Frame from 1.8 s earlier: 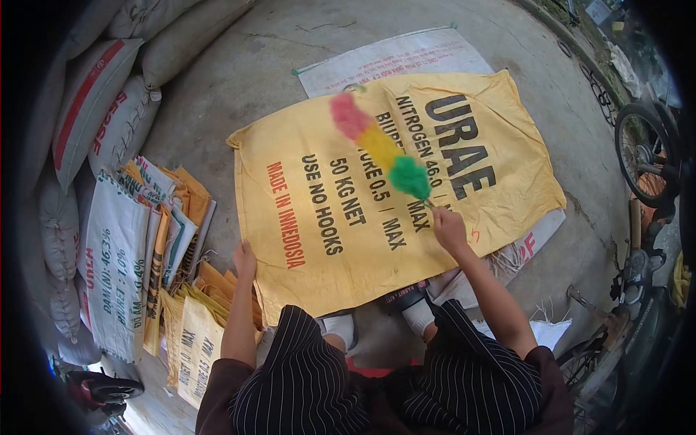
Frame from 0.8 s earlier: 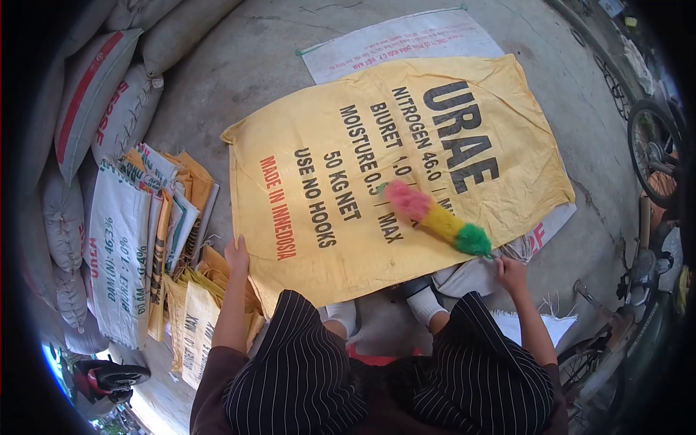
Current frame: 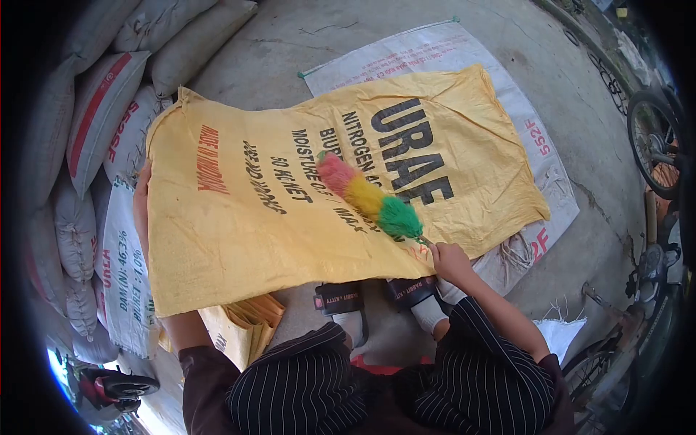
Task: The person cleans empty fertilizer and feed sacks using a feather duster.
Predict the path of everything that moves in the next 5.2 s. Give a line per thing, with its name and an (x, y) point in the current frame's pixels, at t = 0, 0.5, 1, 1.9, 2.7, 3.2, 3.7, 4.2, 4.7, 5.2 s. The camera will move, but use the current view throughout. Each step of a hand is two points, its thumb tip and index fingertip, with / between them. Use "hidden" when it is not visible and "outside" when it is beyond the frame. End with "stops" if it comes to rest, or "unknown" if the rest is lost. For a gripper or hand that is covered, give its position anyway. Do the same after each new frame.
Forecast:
pink, yellow and green feather duster: (367, 197) (445, 165) (532, 132) (580, 157) (335, 156) (460, 102) (404, 150) (547, 151) (487, 147) (491, 165)
yellow URAE fertilizer sack: (337, 183) (374, 159) (406, 133) (404, 145) (400, 155) (394, 157) (408, 155) (440, 139) (429, 142) (395, 158)
left hand: (156, 163)/(179, 149) (370, 54)/(375, 63) (472, 147)/(453, 118) (338, 193)/(328, 189) (323, 200)/(327, 195) (325, 202)/(330, 202) (352, 144)/(351, 120) (445, 165)/(432, 147) (405, 168)/(398, 167) (398, 204)/(401, 199)
right hand: (432, 247)/(439, 255) (424, 223)/(424, 223) (487, 200)/(492, 214) (518, 209)/(518, 213) (406, 182)/(412, 186) (471, 172)/(468, 180) (428, 223)/(431, 228) (532, 211)/(516, 220) (482, 217)/(485, 218) (475, 230)/(477, 243)

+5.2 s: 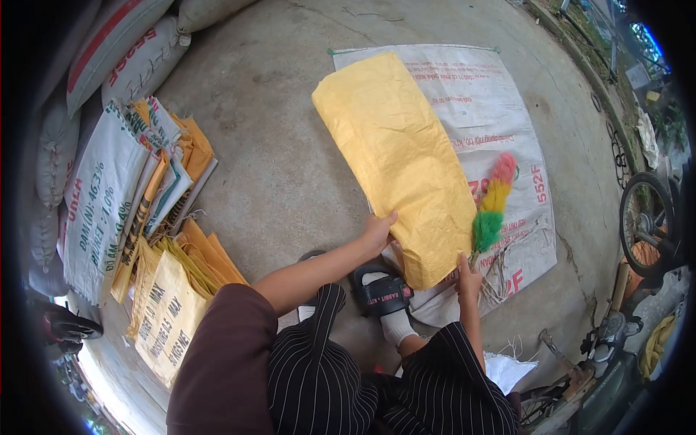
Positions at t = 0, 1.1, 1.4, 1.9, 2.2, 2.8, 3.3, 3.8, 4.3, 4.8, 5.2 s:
pink, yellow and green feather duster: (495, 199) (422, 160) (115, 100) (180, 242) (413, 59) (500, 346) (505, 337) (590, 291) outside (535, 240) (527, 207)
yellow URAE fertilizer sack: (400, 163) (280, 128) (100, 289) (175, 303) (174, 297) (164, 307) stops
white Đạm Phú Mỹ fertilizer sack: (506, 371) hidden hidden hidden hidden (471, 413) (471, 414) (512, 413) (476, 217) (367, 168) (360, 166)
left hand: (397, 211)/(399, 207) (208, 183)/(208, 163) (97, 352)/(91, 341) (173, 354)/(173, 346) (171, 348)/(177, 344) (141, 220)/(128, 212) (193, 235)/(191, 218) (268, 219)/(279, 199) (259, 155)/(256, 137) (224, 253)/(224, 250) (206, 255)/(202, 248)
right hand: (462, 256)/(460, 268) (390, 255)/(396, 245) (205, 254)/(207, 230) (255, 277)/(261, 266) (426, 245)/(425, 239) (452, 364)/(454, 376) (456, 350)/(454, 360) (526, 327)/(523, 324) (369, 103)/(380, 93) (502, 295)/(501, 308) (500, 275)/(501, 278)

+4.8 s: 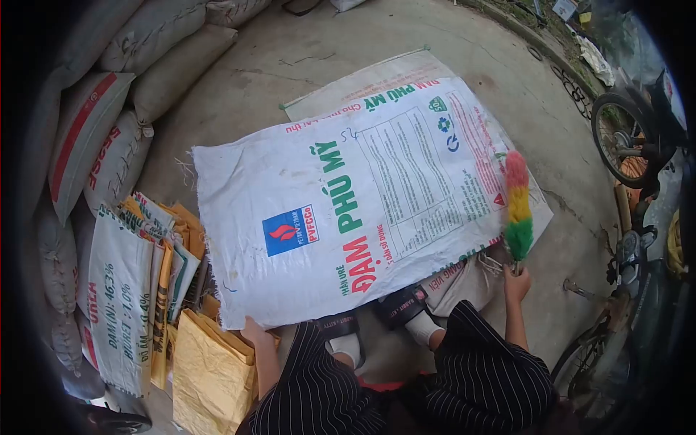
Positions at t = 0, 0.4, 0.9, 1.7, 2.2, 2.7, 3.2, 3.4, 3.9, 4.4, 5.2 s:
pink, yellow and green feather duster: (518, 206) (497, 181) (363, 240) (316, 263) (440, 130) (431, 112) (333, 221) (430, 123) (453, 222) (456, 193) (460, 147)
white Đạm Phú Mỹ fertilizer sack: (348, 201) (342, 201) (368, 190) (363, 203) (361, 204) (346, 215) (353, 206) (350, 210) (354, 207) (418, 149) (324, 198)
left hand: (248, 316)/(247, 313) (232, 322)/(226, 317) (273, 309)/(276, 304) (258, 282)/(251, 288) (256, 298)/(252, 304) (247, 314)/(243, 316) (249, 293)/(234, 289) (241, 290)/(228, 291) (226, 233)/(219, 234) (407, 252)/(462, 224) (268, 335)/(266, 328)
right hand: (507, 265)/(511, 276) (497, 249)/(499, 251) (427, 258)/(432, 258) (389, 266)/(393, 261) (463, 189)/(462, 195) (459, 160)/(462, 164) (409, 225)/(415, 223) (460, 180)/(460, 182) (517, 252)/(517, 265) (469, 191)/(467, 189) (454, 159)/(451, 169)

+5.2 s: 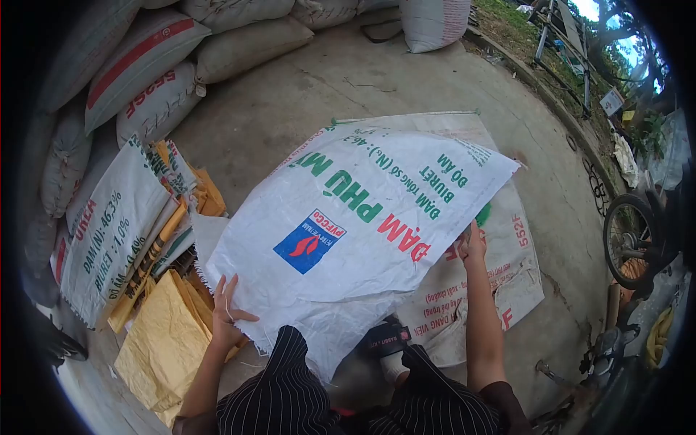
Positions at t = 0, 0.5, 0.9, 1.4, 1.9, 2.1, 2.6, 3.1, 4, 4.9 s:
pink, yellow and green feather duster: (483, 212) hidden hidden hidden hidden hidden hidden (542, 228) (526, 210) (441, 176)
white Đạm Phú Mỹ fertilizer sack: (353, 217) (385, 236) (424, 280) (407, 202) (380, 248) (377, 243) (401, 216) (375, 223) (364, 235) (367, 250)
left hand: (255, 324)/(257, 317) (227, 291)/(242, 284) (312, 291)/(310, 286) (260, 192)/(264, 183) (238, 279)/(241, 276) (227, 285)/(228, 282) (226, 270)/(226, 268) (246, 269)/(246, 272) (229, 280)/(224, 288) (232, 281)/(230, 288)
right hand: (474, 221)/(468, 230) (507, 287)/(509, 289) (475, 372)/(475, 374) (488, 281)/(482, 284) (471, 296)/(473, 285) (482, 277)/(484, 267) (517, 261)/(519, 256) (507, 291)/(499, 299) (501, 261)/(495, 266) (454, 244)/(453, 250)

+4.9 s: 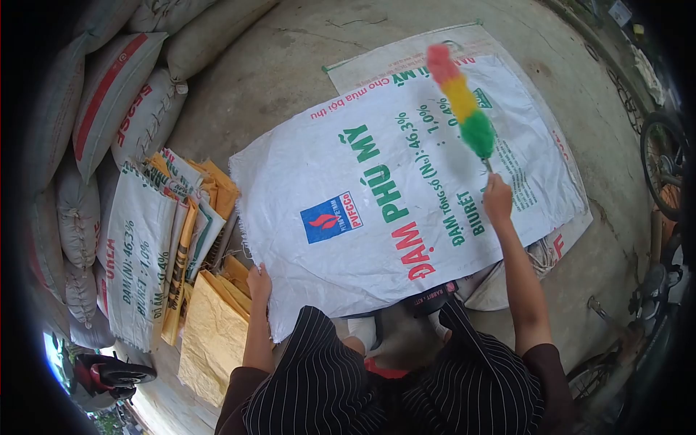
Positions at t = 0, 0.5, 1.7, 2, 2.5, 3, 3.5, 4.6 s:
pink, yellow and green feather duster: (460, 100) (512, 105) (394, 165) (564, 142) (551, 136) (450, 162) (418, 174) (417, 186)
white Đạm Phú Mỹ fertilizer sack: (397, 196) (405, 196) (474, 178) (429, 141) (422, 158) (421, 156) (417, 159) (431, 167)
left hand: (262, 263)/(263, 271) (264, 267)/(261, 268) (381, 13)/(391, 24) (517, 122)/(503, 109) (405, 192)/(393, 166) (372, 220)/(355, 219) (366, 217)/(359, 202) (402, 207)/(384, 167)
right hand: (490, 177)/(490, 184) (525, 168)/(524, 170) (436, 234)/(435, 253) (544, 237)/(523, 246) (519, 206)/(519, 205) (478, 241)/(477, 245) (453, 241)/(455, 249) (449, 256)/(447, 269)

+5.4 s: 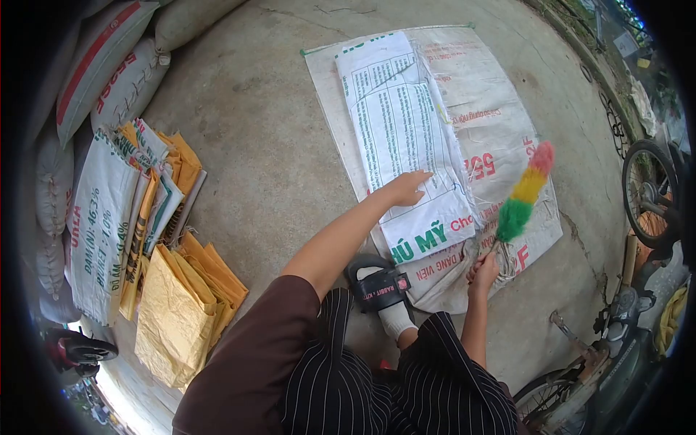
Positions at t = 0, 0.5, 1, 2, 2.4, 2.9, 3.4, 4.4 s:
pink, yellow and green feather duster: (529, 188) (435, 195) (525, 208) (474, 194) (495, 226) (511, 193) (522, 39) (216, 196)
white Đạm Phú Mỹ fertilizer sack: (408, 147) (407, 151) (366, 124) (165, 326) (165, 324) (156, 337) stops
white 552F feed sack: (473, 158) (473, 158) (473, 158) (473, 158) (473, 158) (437, 158) (393, 118) (378, 146)
left hand: (422, 195)/(429, 174) (389, 178)/(372, 172) (342, 87)/(346, 81) (179, 349)/(181, 341) (169, 363)/(174, 381) (254, 225)/(251, 210) (438, 275)/(420, 262) (253, 215)/(267, 215)
right hand: (489, 250)/(477, 259) (444, 270)/(438, 276) (481, 281)/(468, 289) (434, 270)/(454, 269) (451, 284)/(484, 293) (490, 258)/(497, 262) (441, 169)/(440, 185) (327, 279)/(320, 269)

